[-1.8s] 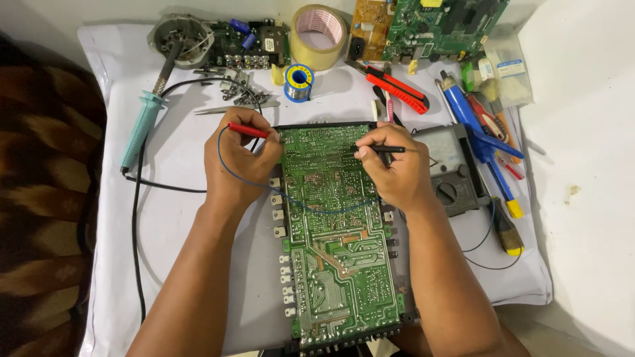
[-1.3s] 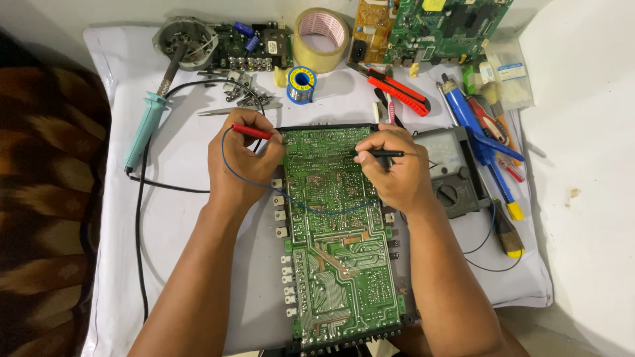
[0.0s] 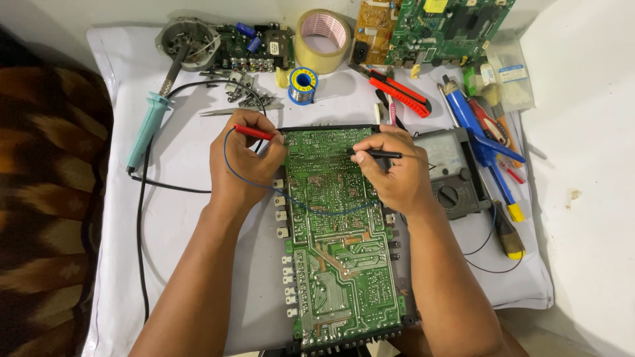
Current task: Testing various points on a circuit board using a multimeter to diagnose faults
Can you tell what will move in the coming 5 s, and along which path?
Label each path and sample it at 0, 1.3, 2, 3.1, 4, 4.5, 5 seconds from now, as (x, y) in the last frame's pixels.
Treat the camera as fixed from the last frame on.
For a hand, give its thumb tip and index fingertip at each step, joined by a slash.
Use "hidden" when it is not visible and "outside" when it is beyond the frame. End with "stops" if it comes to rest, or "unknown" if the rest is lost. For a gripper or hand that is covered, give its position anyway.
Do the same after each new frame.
black multimeter probe: (376, 154) (372, 153) (375, 157) (372, 159) (356, 165) (360, 162) (353, 163)
right hand: (357, 152)/(356, 149) (355, 153)/(354, 149) (358, 156)/(355, 156) (358, 161)/(354, 162) (346, 164)/(342, 161) (350, 162)/(346, 159) (346, 162)/(335, 160)

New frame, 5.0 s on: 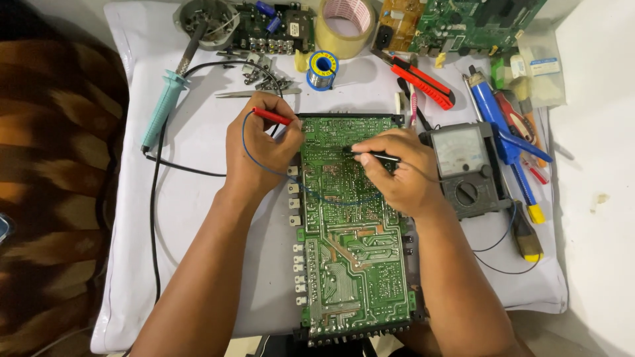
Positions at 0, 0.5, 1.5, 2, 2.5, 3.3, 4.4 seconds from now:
black multimeter probe: (373, 154) (372, 155) (375, 155) (374, 152) (353, 156) stops
right hand: (365, 152)/(355, 149) (360, 154)/(355, 150) (364, 153)/(357, 151) (365, 153)/(363, 147) (351, 158)/(345, 149) stops

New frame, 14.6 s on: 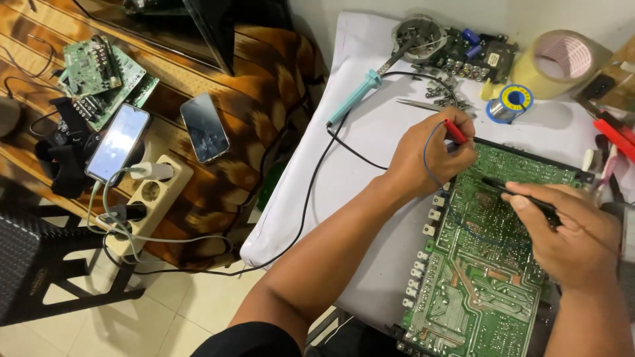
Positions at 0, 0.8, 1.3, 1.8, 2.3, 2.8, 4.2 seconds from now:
black multimeter probe: (518, 195) (557, 195) (565, 201) (551, 200) (541, 198) stops
red multimeter probe: (455, 132) (453, 134) (464, 144) stops
left hand: (465, 151)/(466, 140) (470, 148)/(467, 137) (481, 159)/(477, 149) (482, 153)/(477, 144) stops
right hand: (513, 191)/(511, 184) (549, 193)/(541, 187) (550, 192)/(554, 189) (538, 194)/(534, 190) (531, 192)/(528, 190) stops

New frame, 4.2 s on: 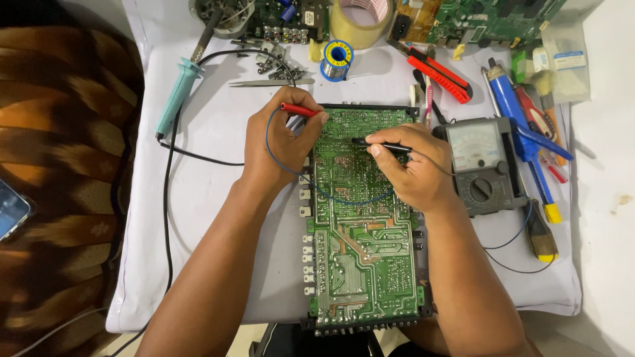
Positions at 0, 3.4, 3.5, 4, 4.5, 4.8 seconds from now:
black multimeter probe: (382, 145) hidden (396, 116) (392, 141) stops

